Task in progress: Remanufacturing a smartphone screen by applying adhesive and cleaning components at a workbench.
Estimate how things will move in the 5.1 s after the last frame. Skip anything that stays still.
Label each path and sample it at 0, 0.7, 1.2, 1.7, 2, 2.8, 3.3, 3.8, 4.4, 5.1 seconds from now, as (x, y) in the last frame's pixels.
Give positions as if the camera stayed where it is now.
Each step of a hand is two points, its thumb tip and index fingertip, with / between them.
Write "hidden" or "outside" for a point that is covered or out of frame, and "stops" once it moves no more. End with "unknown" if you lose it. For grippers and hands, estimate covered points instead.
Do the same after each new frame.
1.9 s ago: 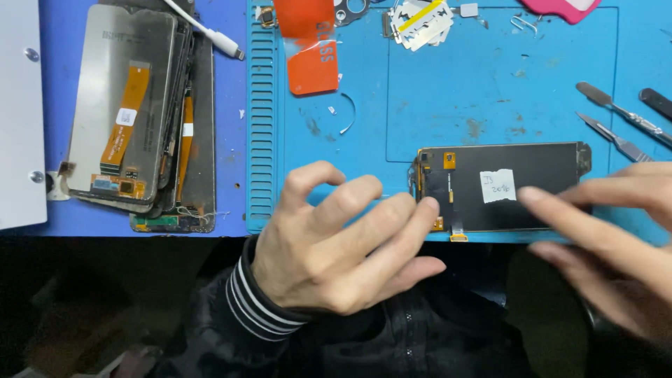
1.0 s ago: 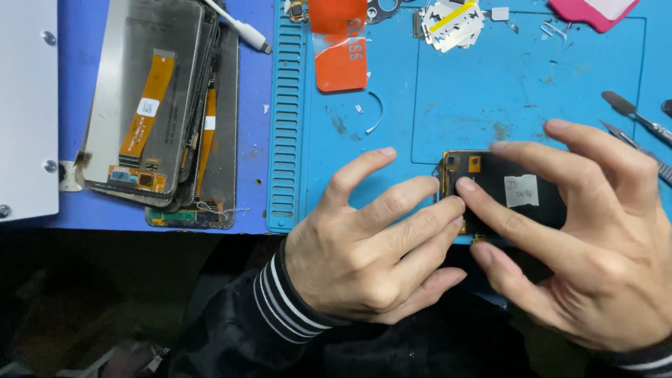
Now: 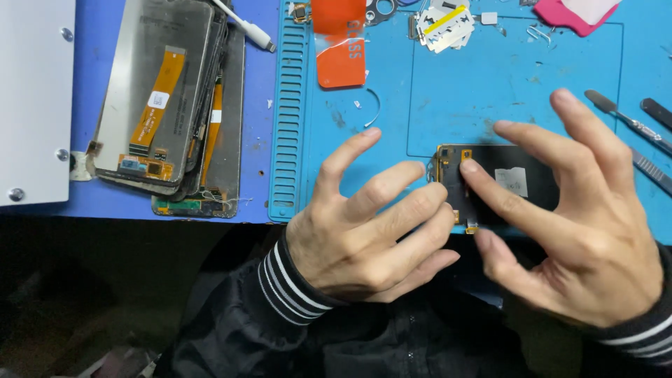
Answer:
black smartphone screen with white label: (512, 185) (513, 185) (514, 189) (540, 213) (534, 261) (574, 243) (552, 225) (540, 225) (535, 208) (530, 201)
metal spatula pry tool: (649, 134) (649, 134) (649, 134) (649, 134) (649, 134) (649, 134) (642, 166) (634, 182) (622, 209) (597, 207)
left hand: (459, 249)/(444, 212) (457, 244)/(441, 205) (453, 234)/(437, 209) (451, 229)/(433, 214) (468, 257)/(443, 215) (580, 245)/(603, 226) (555, 233)/(571, 209) (555, 226)/(572, 198) (553, 214)/(564, 188) (548, 200)/(555, 187)
right hand: (482, 229)/(470, 170) (466, 221)/(453, 167) (549, 231)/(566, 147) (562, 174)/(570, 160) (571, 248)/(550, 196) outside outside/(667, 155) unknown

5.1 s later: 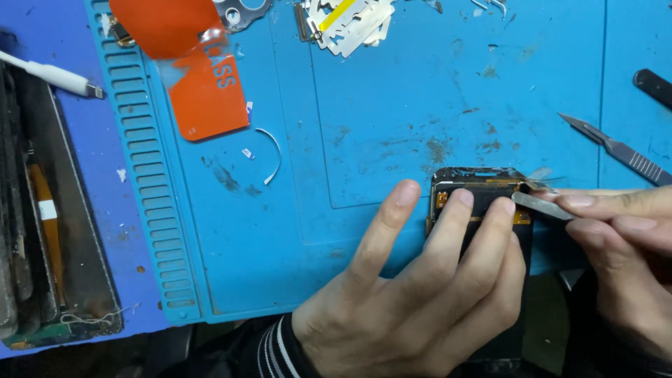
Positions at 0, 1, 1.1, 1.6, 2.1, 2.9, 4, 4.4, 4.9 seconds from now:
left hand: (502, 276)/(514, 239) (505, 293)/(518, 242) (507, 290)/(517, 244) stops
right hand: (594, 232)/(621, 212) (577, 212)/(602, 205) (574, 212)/(599, 203) (576, 216)/(609, 202) (569, 215)/(604, 207) (567, 204)/(570, 213) (566, 208)/(582, 217) (557, 214)/(583, 210) (563, 204)/(568, 205)

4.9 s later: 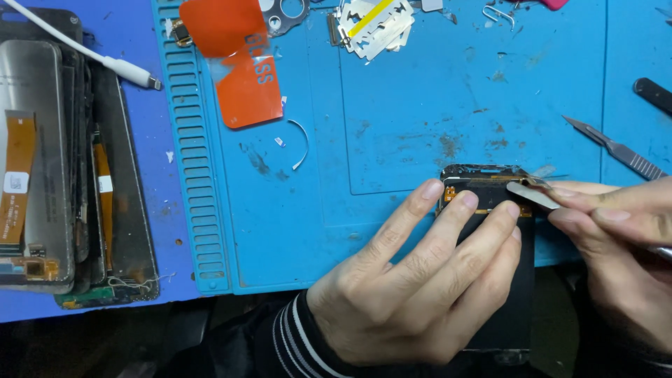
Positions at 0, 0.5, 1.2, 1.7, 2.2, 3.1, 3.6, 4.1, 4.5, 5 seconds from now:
metal spatula pry tool: (574, 213) (576, 214) (578, 214) (577, 213) (578, 211) (577, 213) (577, 213) (579, 210) (577, 209) (583, 190)
right hand: (569, 207)/(574, 209) (568, 208)/(574, 212) (567, 208)/(584, 213) (567, 207)/(576, 212) (566, 205)/(577, 210) (566, 211)/(584, 214) (567, 209)/(574, 212) (565, 205)/(563, 205) (562, 202)/(568, 203) (601, 179)/(581, 182)

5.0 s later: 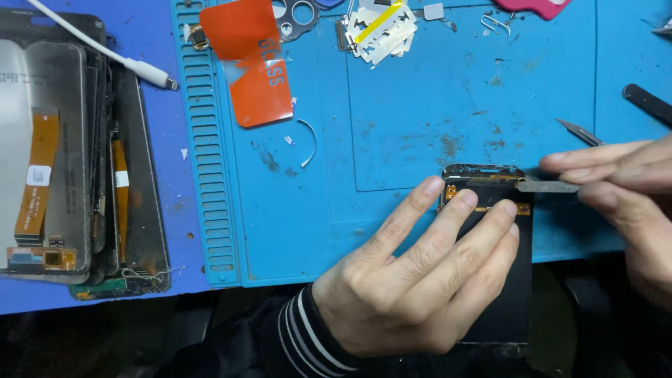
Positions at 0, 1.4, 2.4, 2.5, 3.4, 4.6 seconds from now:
black smartphone screen with white label: (487, 256) (484, 256) (489, 257) (490, 257) (490, 259) (485, 271)
metal spatula pry tool: (578, 189) (571, 187) (568, 191) (575, 189) (570, 195) (588, 179)
left hand: (502, 264)/(518, 232) (504, 266)/(515, 232) (501, 282)/(522, 236) (501, 282)/(522, 236) (502, 284)/(523, 235) (505, 272)/(513, 244)
right hand: (594, 178)/(576, 182) (572, 174)/(566, 185) (573, 180)/(580, 189) (575, 174)/(569, 186) (572, 188)/(581, 190) (531, 179)/(516, 145)

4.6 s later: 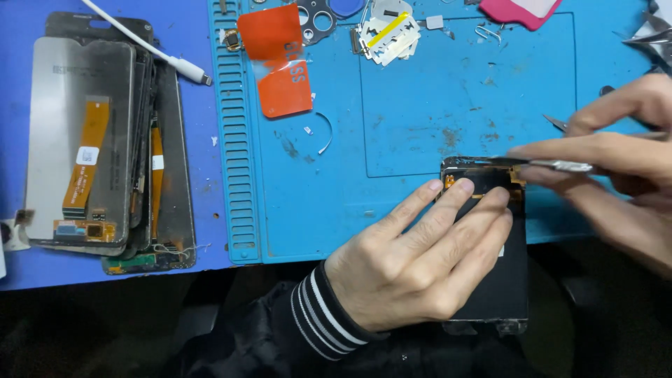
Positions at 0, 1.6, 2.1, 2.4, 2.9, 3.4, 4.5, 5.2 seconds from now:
metal spatula pry tool: (572, 167) hidden (603, 140) (586, 144) (558, 189) stops
left hand: (502, 242)/(508, 219) (498, 242)/(507, 221) (500, 242)/(505, 227) (492, 250)/(500, 224) (489, 253)/(500, 223) (482, 253)/(502, 224) (494, 246)/(493, 239) (491, 248)/(497, 236)

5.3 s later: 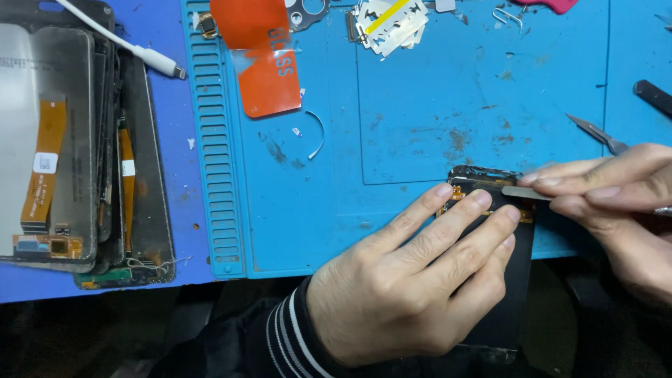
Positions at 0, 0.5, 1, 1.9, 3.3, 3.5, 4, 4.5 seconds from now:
right hand: (558, 189)/(547, 191) (554, 190)/(546, 190) (564, 190)/(577, 204) (560, 191)/(555, 205) (552, 195)/(545, 195) (553, 207)/(575, 202) (552, 192)/(549, 195) (554, 190)/(547, 195)

